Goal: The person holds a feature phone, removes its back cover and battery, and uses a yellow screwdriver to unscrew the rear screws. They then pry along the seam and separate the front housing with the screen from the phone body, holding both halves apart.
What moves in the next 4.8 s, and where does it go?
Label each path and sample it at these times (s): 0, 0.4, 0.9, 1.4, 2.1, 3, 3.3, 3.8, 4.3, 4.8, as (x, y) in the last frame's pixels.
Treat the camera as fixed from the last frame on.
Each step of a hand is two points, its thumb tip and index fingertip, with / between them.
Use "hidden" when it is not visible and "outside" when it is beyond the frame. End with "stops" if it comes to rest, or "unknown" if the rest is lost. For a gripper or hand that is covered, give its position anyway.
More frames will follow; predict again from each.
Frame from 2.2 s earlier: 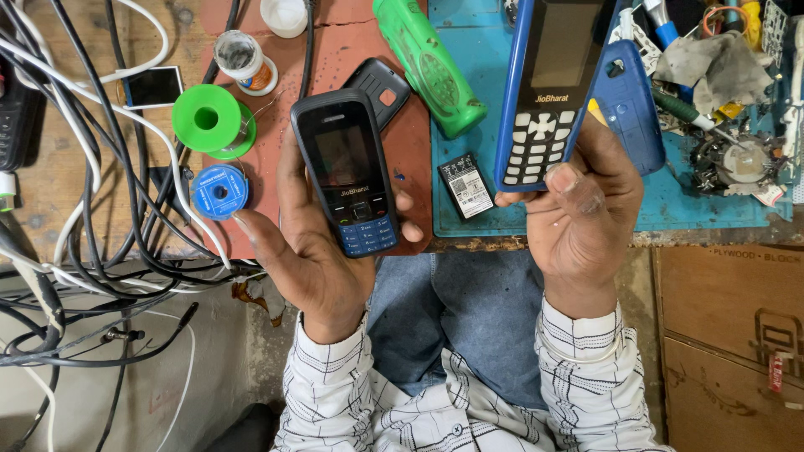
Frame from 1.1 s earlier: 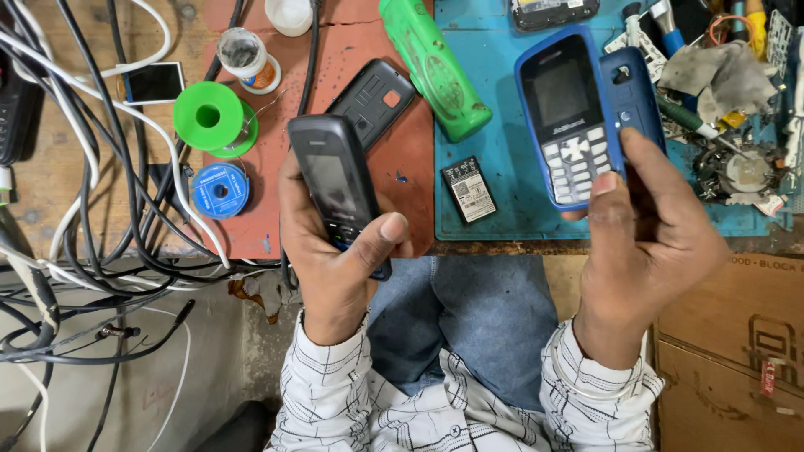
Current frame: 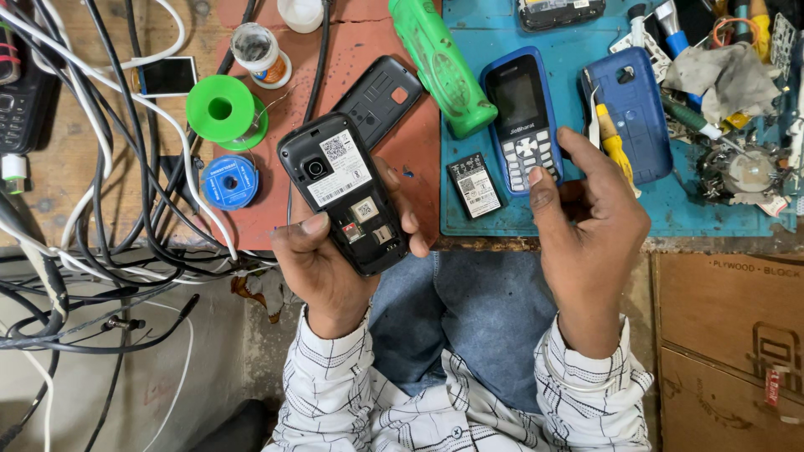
black feature phone: (344, 193) (343, 193) (347, 189) (347, 191) (353, 189) (409, 187) (401, 192) (401, 192) (416, 181) (420, 180)
small red and white SIM card: (352, 231) (352, 232) (353, 228) (353, 230) (357, 225) (420, 177) (422, 177) (426, 178) (431, 178) (435, 181)
left hand: (312, 214)/(361, 161) (313, 214)/(362, 160) (315, 212)/(354, 145) (311, 212)/(357, 153) (333, 210)/(344, 141) (407, 189)/(397, 151) (404, 189)/(393, 154) (409, 188)/(397, 158) (427, 198)/(413, 141) (432, 194)/(409, 138)
right hand: (534, 173)/(565, 135) (535, 171)/(564, 135) (531, 171)/(575, 132) (525, 172)/(572, 127) (529, 161)/(573, 135) (429, 260)/(458, 177) (421, 260)/(448, 179) (419, 262)/(448, 179) (432, 259)/(464, 171) (468, 229)/(450, 190)

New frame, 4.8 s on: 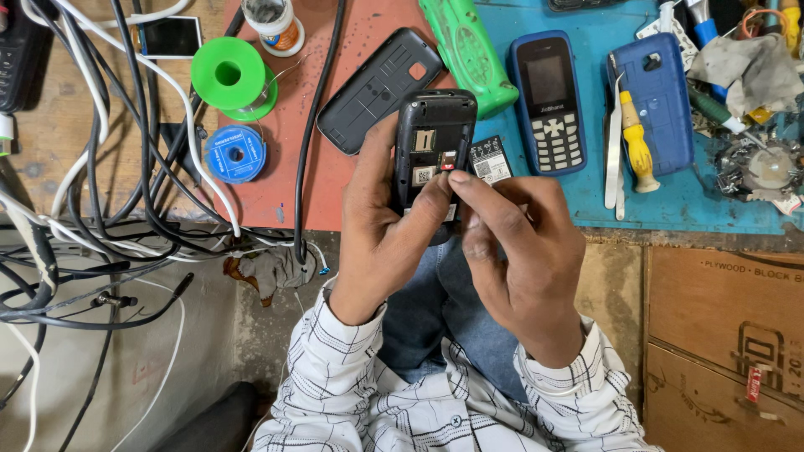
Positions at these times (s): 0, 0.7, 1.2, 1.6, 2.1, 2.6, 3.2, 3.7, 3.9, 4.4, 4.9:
black feature phone: (432, 163) (435, 160) (417, 164) (412, 165) (405, 172) (404, 176) (402, 158) (400, 158) (393, 142) (406, 63) (415, 172)
small red and white SIM card: (447, 164) hidden hidden hidden hidden hidden (419, 155) (419, 157) (415, 154) (398, 133) (380, 111)
left hand: (443, 179)/(422, 119) (443, 186)/(422, 120) (437, 168)/(423, 115) (431, 173)/(416, 115) (418, 175)/(423, 149) (419, 175)/(427, 156) (418, 163)/(408, 144) (420, 170)/(403, 133) (416, 160)/(389, 104) (381, 107)/(407, 15) (441, 210)/(422, 129)
right hand: (477, 216)/(464, 174) (474, 197)/(457, 158) (511, 204)/(531, 175) (499, 207)/(524, 181) (472, 219)/(494, 190) (477, 219)/(497, 189) (477, 221)/(497, 187) (476, 219)/(495, 189) (492, 213)/(511, 185) (552, 188)/(563, 175) (617, 183)/(640, 183)

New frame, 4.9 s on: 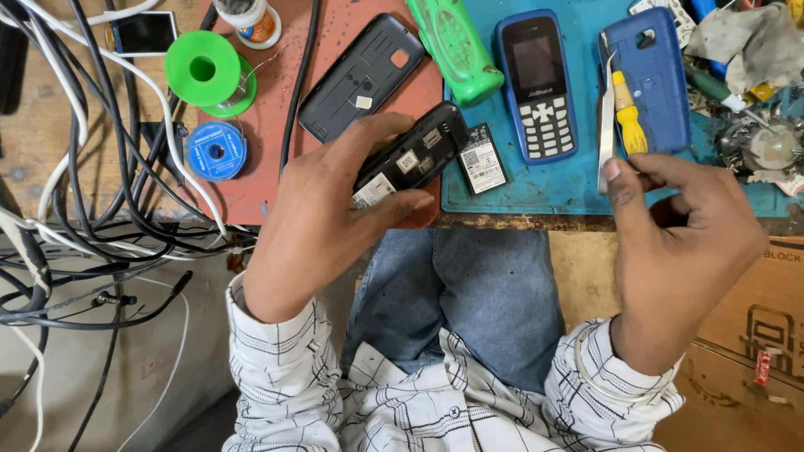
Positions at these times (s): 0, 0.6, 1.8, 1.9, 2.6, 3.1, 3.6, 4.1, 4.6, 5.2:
black feature phone: (402, 163) (407, 181) (413, 194) (406, 184) (408, 176) (400, 179) (314, 195) (376, 174) stops
yellow screwdriver: (627, 117) (627, 117) (626, 125) (627, 127) (565, 178) (585, 173) (604, 166) (581, 167) (520, 165) (467, 172)
left hand: (431, 202)/(408, 119) (402, 224)/(384, 141) (414, 232)/(396, 153) (410, 225)/(387, 148) (445, 202)/(415, 133) (432, 198)/(400, 138) (348, 194)/(289, 164) (408, 204)/(383, 140) (413, 205)/(369, 127) (415, 204)/(376, 130)
right hand: (614, 168)/(638, 168) (610, 173)/(655, 157) (622, 171)/(663, 169) (622, 173)/(658, 168) (596, 204)/(658, 188) (564, 190)/(657, 161) (594, 179)/(688, 157) (553, 179)/(648, 160) (492, 189)/(598, 138) (446, 189)/(499, 144)

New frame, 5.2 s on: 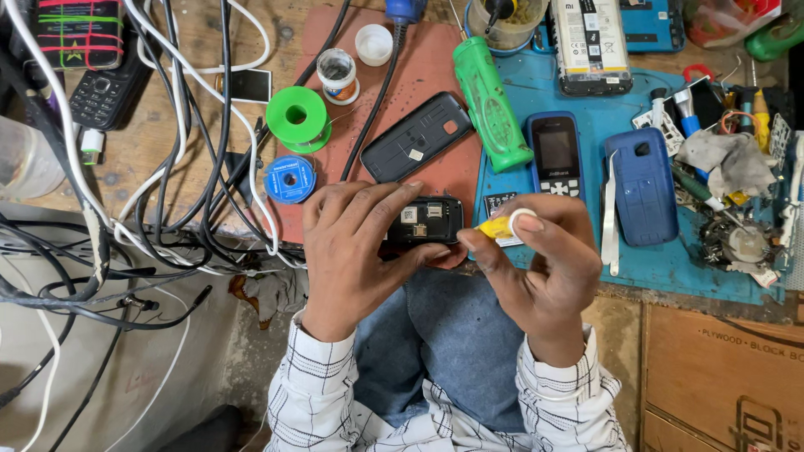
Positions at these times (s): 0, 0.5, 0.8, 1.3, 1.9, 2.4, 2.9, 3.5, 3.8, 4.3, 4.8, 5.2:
yellow screwdriver: (500, 227) (475, 213) (463, 206) (461, 225) (498, 210) (505, 208) (491, 210) (485, 201) (485, 201) (475, 210) stops
left hand: (436, 250)/(415, 182) (434, 242)/(419, 190) (431, 243)/(417, 194) (435, 242)/(421, 195) (440, 249)/(422, 199) (442, 248)/(422, 200) (483, 239)/(478, 200) (479, 232)/(469, 203) (478, 234)/(468, 204) stops
right hand: (469, 241)/(525, 209) (442, 237)/(482, 186) (437, 224)/(450, 196) (433, 240)/(460, 196) (486, 229)/(531, 185) (480, 227)/(540, 186) (449, 266)/(537, 193) (626, 287)/(753, 220) (622, 290)/(748, 224) (593, 305)/(705, 247) (608, 301)/(716, 237) (598, 281)/(723, 203)

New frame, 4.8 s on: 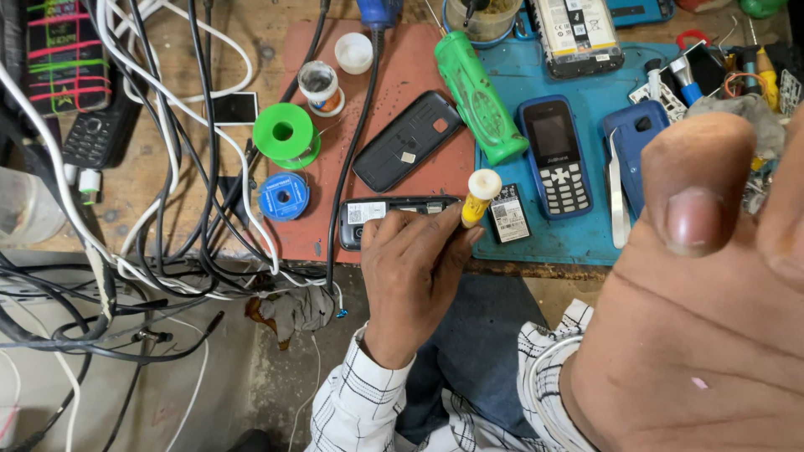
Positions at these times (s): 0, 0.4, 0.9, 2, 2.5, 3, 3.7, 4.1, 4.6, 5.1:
yellow screwdriver: (476, 205) (478, 202) (478, 207) (498, 211) (509, 206) (522, 204) (592, 195) (613, 184) (592, 181) (533, 181)
left hand: (478, 235)/(464, 204) (481, 235)/(465, 205) (461, 242)/(459, 213) (481, 234)/(464, 216) (476, 242)/(460, 222) (478, 248)/(460, 229) (467, 242)/(457, 226) (460, 232)/(447, 221) (399, 173)/(390, 145) (474, 240)/(438, 196)
right hand: (625, 286)/(735, 207) (611, 267)/(737, 169) (460, 226)/(508, 181) (471, 243)/(529, 180) (486, 229)/(542, 160) (500, 226)/(564, 164) (555, 214)/(658, 174) (575, 196)/(693, 162) (560, 190)/(671, 158) (510, 200)/(590, 156)

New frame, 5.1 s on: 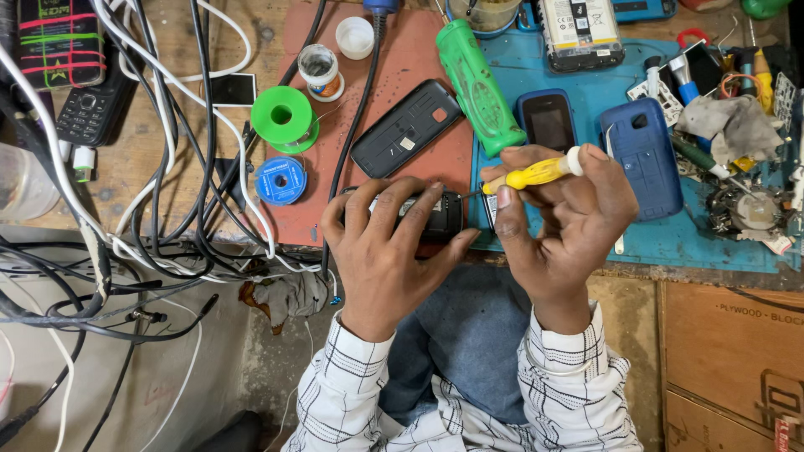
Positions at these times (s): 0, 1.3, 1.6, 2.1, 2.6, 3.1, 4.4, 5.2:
yellow screwdriver: (529, 175) (494, 167) (489, 164) (508, 158) (507, 156) (512, 154) (581, 155) (536, 163)
left hand: (469, 231)/(434, 186) (472, 230)/(440, 183) (468, 234)/(441, 181) (473, 228)/(442, 179) (473, 229)/(440, 183) (473, 226)/(440, 180) (425, 185)/(416, 171) (421, 246)/(383, 168)
right hand: (505, 193)/(585, 151) (469, 184)/(511, 140) (470, 184)/(512, 130) (507, 172)/(544, 119) (487, 175)/(538, 118) (493, 177)/(549, 120) (541, 182)/(656, 136) (505, 186)/(602, 143)

